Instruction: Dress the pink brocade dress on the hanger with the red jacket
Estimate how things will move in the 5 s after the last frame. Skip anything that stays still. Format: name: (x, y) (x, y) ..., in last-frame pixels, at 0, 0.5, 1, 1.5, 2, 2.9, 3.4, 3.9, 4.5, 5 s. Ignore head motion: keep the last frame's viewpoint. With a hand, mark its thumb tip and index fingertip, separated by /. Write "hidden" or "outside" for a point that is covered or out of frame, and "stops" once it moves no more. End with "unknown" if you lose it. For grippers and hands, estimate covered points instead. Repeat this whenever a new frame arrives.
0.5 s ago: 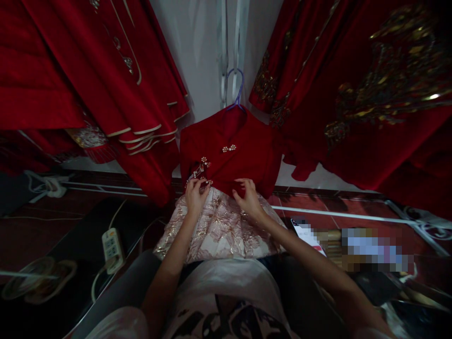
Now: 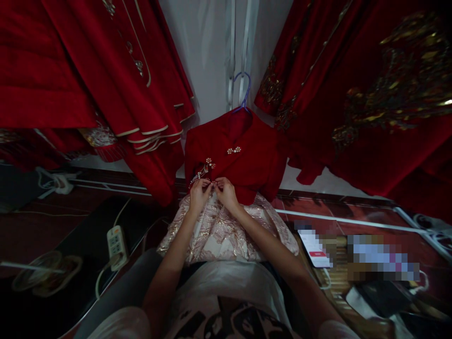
red jacket with gold clasps: (237, 156) (236, 157) (238, 157) (240, 157) (244, 157) (245, 155) (242, 134) (239, 154) (241, 161) (241, 161)
pink brocade dress: (227, 226) (227, 226) (227, 226) (227, 226) (227, 226) (227, 226) (227, 226) (230, 205) (230, 204) (229, 214)
left hand: (211, 185)/(210, 183) (205, 169)/(206, 170) (213, 165)/(214, 165) (228, 159)/(229, 158) (239, 153)/(237, 151) (221, 143)/(221, 125) (187, 124)/(187, 117) (190, 147)/(191, 142) (204, 127)/(205, 128) (205, 154)/(206, 156)
right hand: (216, 185)/(215, 181) (221, 194)/(220, 191) (228, 195)/(226, 192) (237, 200)/(235, 194) (253, 200)/(249, 196) (227, 139)/(234, 138) (269, 130)/(279, 132) (280, 136)/(284, 145) (290, 133)/(289, 134) (280, 167)/(284, 169)

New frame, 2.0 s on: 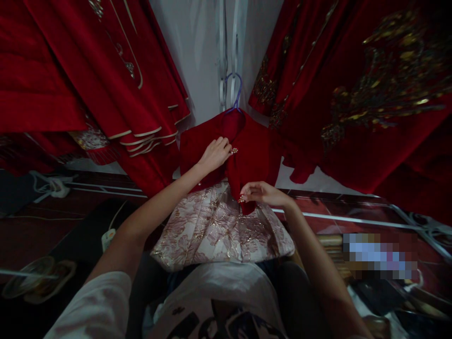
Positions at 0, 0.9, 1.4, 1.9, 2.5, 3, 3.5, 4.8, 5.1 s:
red jacket with gold clasps: (233, 158) (229, 156) (229, 135) (227, 155) (226, 162) stops
pink brocade dress: (223, 226) (223, 226) (223, 226) (222, 206) (223, 205) (223, 215) (223, 214) (222, 207) (222, 206)
left hand: (232, 154)/(230, 152) (214, 144)/(213, 126) (180, 126)/(180, 119) (184, 149)/(185, 144) (197, 128)/(198, 129) (199, 156)/(200, 158) (231, 166)/(233, 168) (185, 141)/(188, 142) (181, 141)/(183, 143)
right hand: (245, 201)/(241, 197) (219, 140)/(227, 139) (262, 131)/(272, 132) (272, 136)/(276, 145) (281, 133)/(282, 135) (273, 167)/(277, 170) (281, 145)/(280, 147) (271, 128)/(269, 130) (272, 128)/(270, 128)

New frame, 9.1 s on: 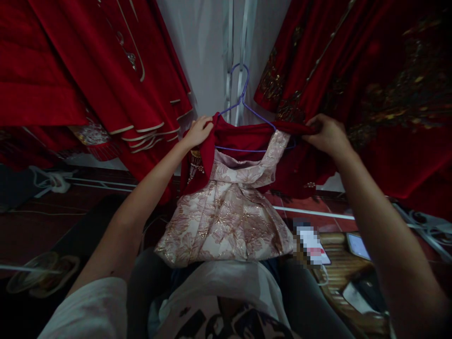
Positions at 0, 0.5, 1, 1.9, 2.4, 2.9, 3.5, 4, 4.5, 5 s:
red jacket with gold clasps: (240, 141) (240, 140) (237, 156) stops
left hand: (212, 124)/(214, 127) (215, 135)/(212, 136) (228, 144)/(228, 149) (234, 156)/(234, 155) (236, 155)/(234, 156) (235, 155)/(234, 157) (227, 162)/(233, 168) (224, 172)/(222, 171) (209, 173)/(205, 168) (209, 169)/(208, 165)
right hand: (301, 137)/(306, 126) (279, 121)/(278, 135) (229, 146)/(235, 150) (238, 153)/(240, 150) (238, 153)/(241, 148) (236, 153)/(241, 149) (241, 161)/(246, 149) (236, 168)/(238, 163) (217, 173)/(217, 167) (214, 167)/(212, 162)

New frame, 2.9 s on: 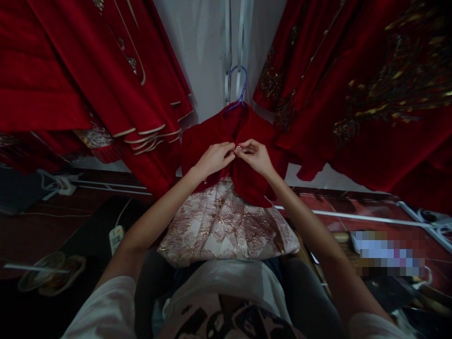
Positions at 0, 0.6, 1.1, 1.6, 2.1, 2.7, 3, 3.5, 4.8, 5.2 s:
left hand: (234, 154)/(233, 157) (227, 162)/(233, 167) (223, 172)/(221, 171) (210, 173)/(205, 168) (209, 169)/(208, 165) (209, 169)/(208, 166) (206, 174)/(204, 167) (207, 190)/(206, 187) (212, 186)/(210, 183) (212, 188)/(210, 183)
right hand: (235, 153)/(240, 148) (241, 160)/(245, 149) (236, 167)/(237, 162) (216, 173)/(217, 166) (214, 166)/(212, 162) (213, 165)/(211, 162) (218, 167)/(216, 165) (226, 190)/(228, 185) (215, 181)/(214, 181) (215, 182)/(214, 183)

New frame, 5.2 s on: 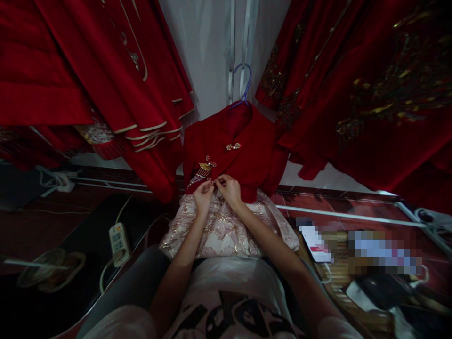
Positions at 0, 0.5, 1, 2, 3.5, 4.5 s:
red jacket with gold clasps: (235, 153) (236, 153) (236, 153) (236, 152) (240, 155) (240, 131)
left hand: (213, 186)/(211, 182) (210, 185)/(206, 182) (213, 185)/(213, 182) (212, 178)/(214, 179) (240, 148)/(241, 147) (195, 121)/(198, 117)
right hand: (217, 180)/(216, 181) (220, 184)/(219, 178) (222, 187)/(220, 181) (225, 190)/(228, 187) (255, 186)/(253, 183) (269, 123)/(276, 126)

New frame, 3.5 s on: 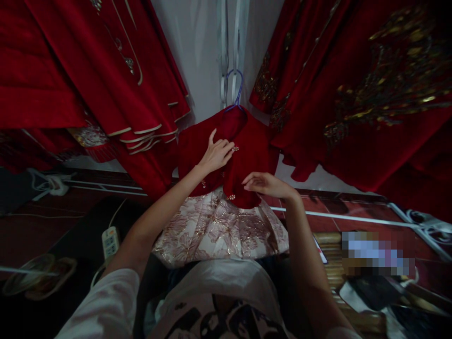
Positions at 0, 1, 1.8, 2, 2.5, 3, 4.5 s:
red jacket with gold clasps: (232, 157) (233, 134) (187, 173) stops
pink brocade dress: (222, 225) (222, 225) (223, 205) (224, 205) (225, 205) (224, 209) (223, 210)
left hand: (232, 151)/(233, 150) (189, 125)/(192, 120) (195, 121)/(192, 125) (198, 129)/(196, 127) unknown
right hand: (246, 188)/(245, 185) (261, 126)/(268, 129) (273, 124)/(270, 143) (275, 132)/(272, 138) (284, 142)/(286, 148) (280, 134)/(280, 136) (300, 140)/(299, 143)

